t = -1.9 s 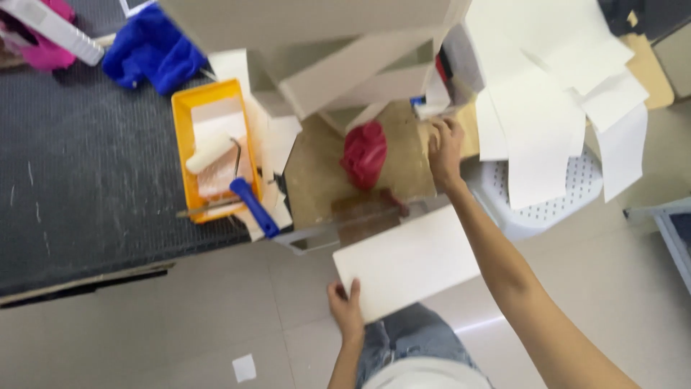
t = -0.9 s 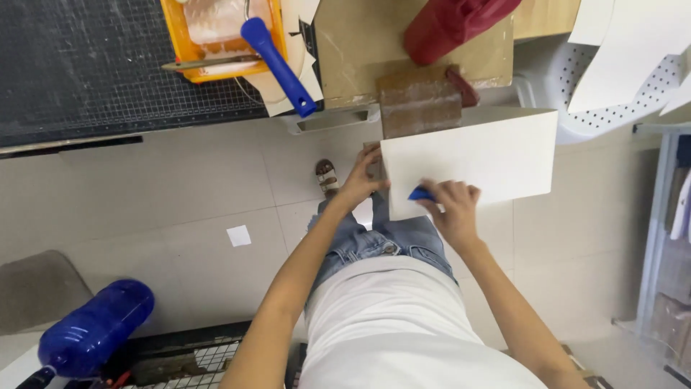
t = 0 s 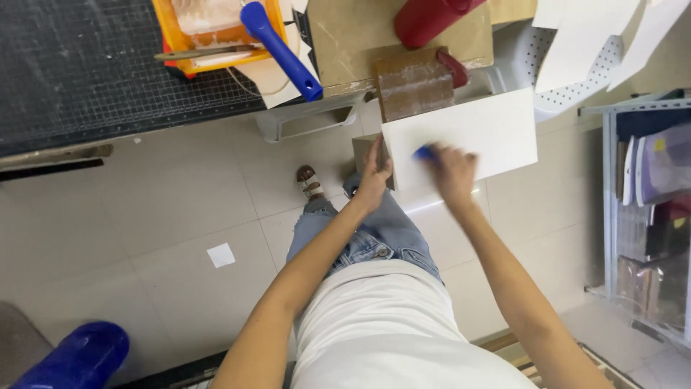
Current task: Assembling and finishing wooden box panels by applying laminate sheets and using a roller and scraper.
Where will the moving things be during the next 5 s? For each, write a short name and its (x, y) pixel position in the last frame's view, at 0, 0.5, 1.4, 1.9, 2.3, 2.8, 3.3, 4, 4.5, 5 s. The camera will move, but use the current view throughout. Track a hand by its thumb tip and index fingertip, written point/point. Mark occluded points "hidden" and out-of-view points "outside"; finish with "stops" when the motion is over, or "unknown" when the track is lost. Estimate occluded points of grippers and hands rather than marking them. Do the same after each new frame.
blue plastic scraper: (425, 153) (485, 120) (406, 191) (441, 138) (433, 125) (450, 117) (404, 128) (447, 136) (442, 143) (440, 149)
box covered with white laminate sheet: (461, 140) (457, 143) (477, 137) (466, 143) (464, 142) (462, 143) (460, 144) (464, 145) (467, 148) (476, 151)
left hand: (392, 160)/(381, 137) (391, 159)/(378, 135) (405, 151)/(388, 128) (403, 151)/(377, 136) (403, 151)/(381, 134) (404, 153)/(377, 131) (404, 154)/(376, 131) (403, 152)/(379, 133) (380, 118)/(367, 109) (404, 178)/(377, 166)
right hand: (429, 159)/(436, 149) (462, 124)/(479, 121) (407, 188)/(427, 183) (432, 147)/(436, 131) (426, 132)/(427, 119) (443, 123)/(448, 109) (400, 136)/(405, 120) (457, 120)/(455, 109) (445, 132)/(445, 115) (438, 135)/(439, 117)

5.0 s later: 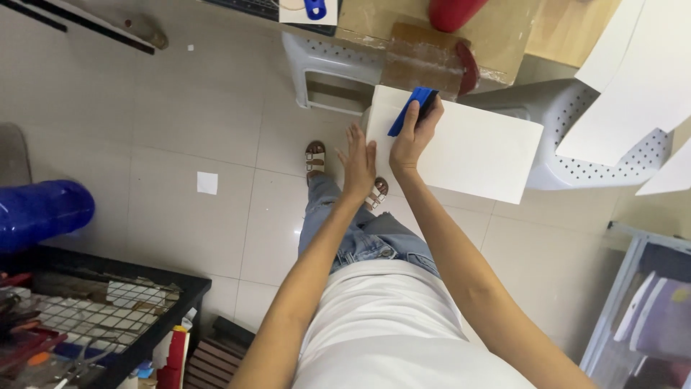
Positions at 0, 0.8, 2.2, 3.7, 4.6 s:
blue plastic scraper: (411, 110) (411, 109) (392, 99) (383, 144) (370, 112)
box covered with white laminate sheet: (453, 144) (447, 148) (435, 129) (441, 139) (445, 128)
left hand: (374, 140)/(357, 122) (362, 186)/(355, 181) (371, 116)/(373, 94) (378, 115)/(375, 95) (372, 120)/(372, 93)
right hand: (419, 103)/(431, 91) (416, 100)/(434, 88) (388, 105)/(402, 87) (374, 138)/(404, 133) (374, 114)/(374, 106)

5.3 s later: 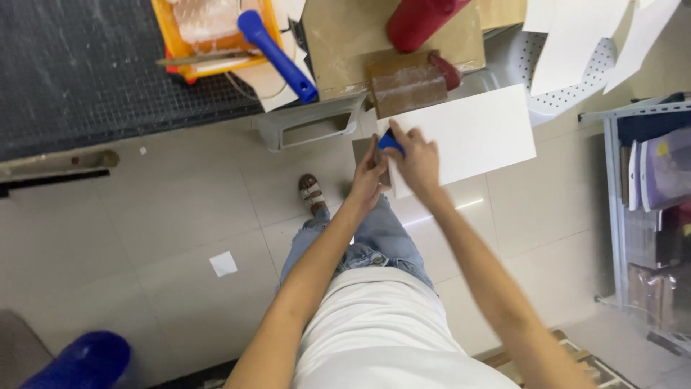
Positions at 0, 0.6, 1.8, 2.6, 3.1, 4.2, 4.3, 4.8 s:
blue plastic scraper: (390, 142) (383, 144) (385, 185) (391, 121) (377, 111) (404, 123) stops
box covered with white laminate sheet: (457, 140) (448, 142) (433, 144) (444, 148) (456, 144) (458, 130) stops
left hand: (389, 154)/(373, 133) (393, 151)/(379, 136) (385, 156)/(372, 137) (385, 155)/(375, 141) (387, 146)/(376, 135) (390, 136)/(377, 125) stops
right hand: (385, 150)/(390, 120) (390, 135)/(390, 138) (390, 187)/(386, 179) (395, 126)/(392, 113) (376, 120)/(376, 97) (397, 125)/(412, 104) stops

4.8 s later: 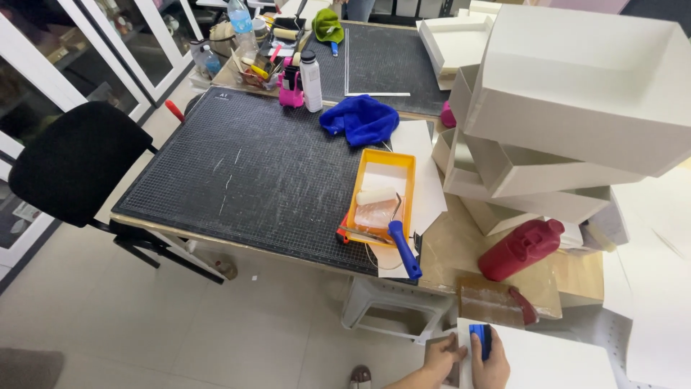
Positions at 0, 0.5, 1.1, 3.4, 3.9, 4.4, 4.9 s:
blue plastic scraper: (480, 339) (480, 339) (479, 340) (539, 364) (501, 379) outside outside
box covered with white laminate sheet: (534, 365) (538, 377) (538, 376) (531, 371) (531, 380) (534, 385) (529, 379)
left hand: (467, 344)/(456, 331) (467, 343)/(459, 330) (465, 345)/(456, 332) (466, 356)/(452, 341) (460, 355)/(447, 339) (460, 363)/(453, 344) (463, 361)/(448, 335)
right hand: (475, 337)/(492, 326) (476, 336)/(490, 327) (474, 337)/(489, 327) (526, 355)/(531, 361) unknown

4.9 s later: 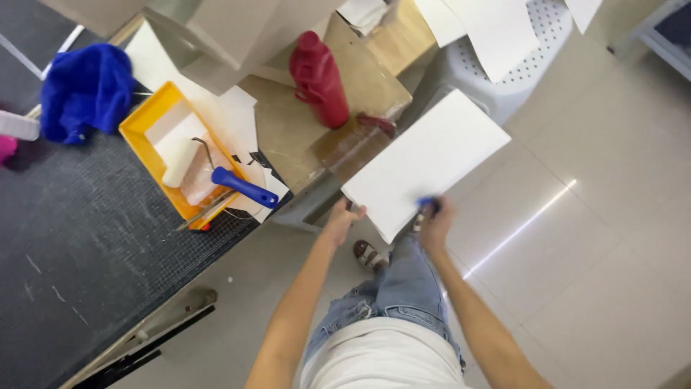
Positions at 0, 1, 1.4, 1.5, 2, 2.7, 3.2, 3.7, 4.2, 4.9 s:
blue plastic scraper: (429, 204) (419, 146) (412, 142) (365, 180) (365, 234) (432, 199) (366, 206) (390, 169) (427, 176) (468, 187)
box covered with white laminate sheet: (425, 164) (386, 196) (384, 196) (387, 196) (389, 192) (386, 193) (364, 212) (361, 213) (357, 209) (376, 204)
left hand: (373, 205)/(354, 193) (336, 236)/(333, 223) (336, 237)/(332, 223) (336, 236)/(333, 223) (335, 238)/(334, 226) (335, 237)/(332, 223) (306, 248)/(309, 234) (304, 247)/(307, 235) (395, 217)/(382, 191) (411, 197)/(405, 174)
right hand: (430, 202)/(439, 193) (416, 158)/(417, 139) (408, 155)/(409, 135) (374, 192)/(369, 175) (380, 237)/(373, 219) (425, 203)/(440, 196) (376, 209)/(378, 192) (387, 181)/(387, 162) (415, 177)/(414, 162) (450, 178)/(453, 167)

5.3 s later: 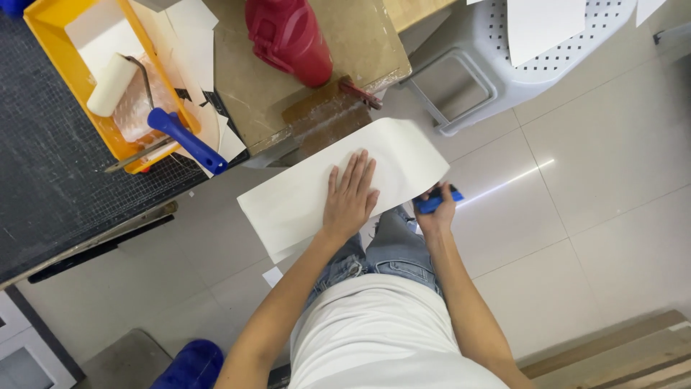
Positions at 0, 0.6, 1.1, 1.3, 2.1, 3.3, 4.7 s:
blue plastic scraper: (439, 199) (447, 188) hidden hidden hidden (427, 183) (398, 176)
box covered with white laminate sheet: (340, 191) (347, 182) (344, 184) (344, 186) (334, 188) (322, 192) (323, 201)
left hand: (378, 190)/(376, 161) (379, 187)/(377, 157) (387, 173)/(376, 148) (387, 175)/(376, 143) (393, 173)/(386, 140) (402, 169)/(405, 145) (370, 167)/(387, 144)
right hand: (442, 177)/(434, 175) (460, 174)/(445, 153) (450, 170)/(440, 156) (453, 169)/(443, 158) (475, 195)/(469, 194) (406, 177)/(416, 170) (399, 169)/(397, 166)

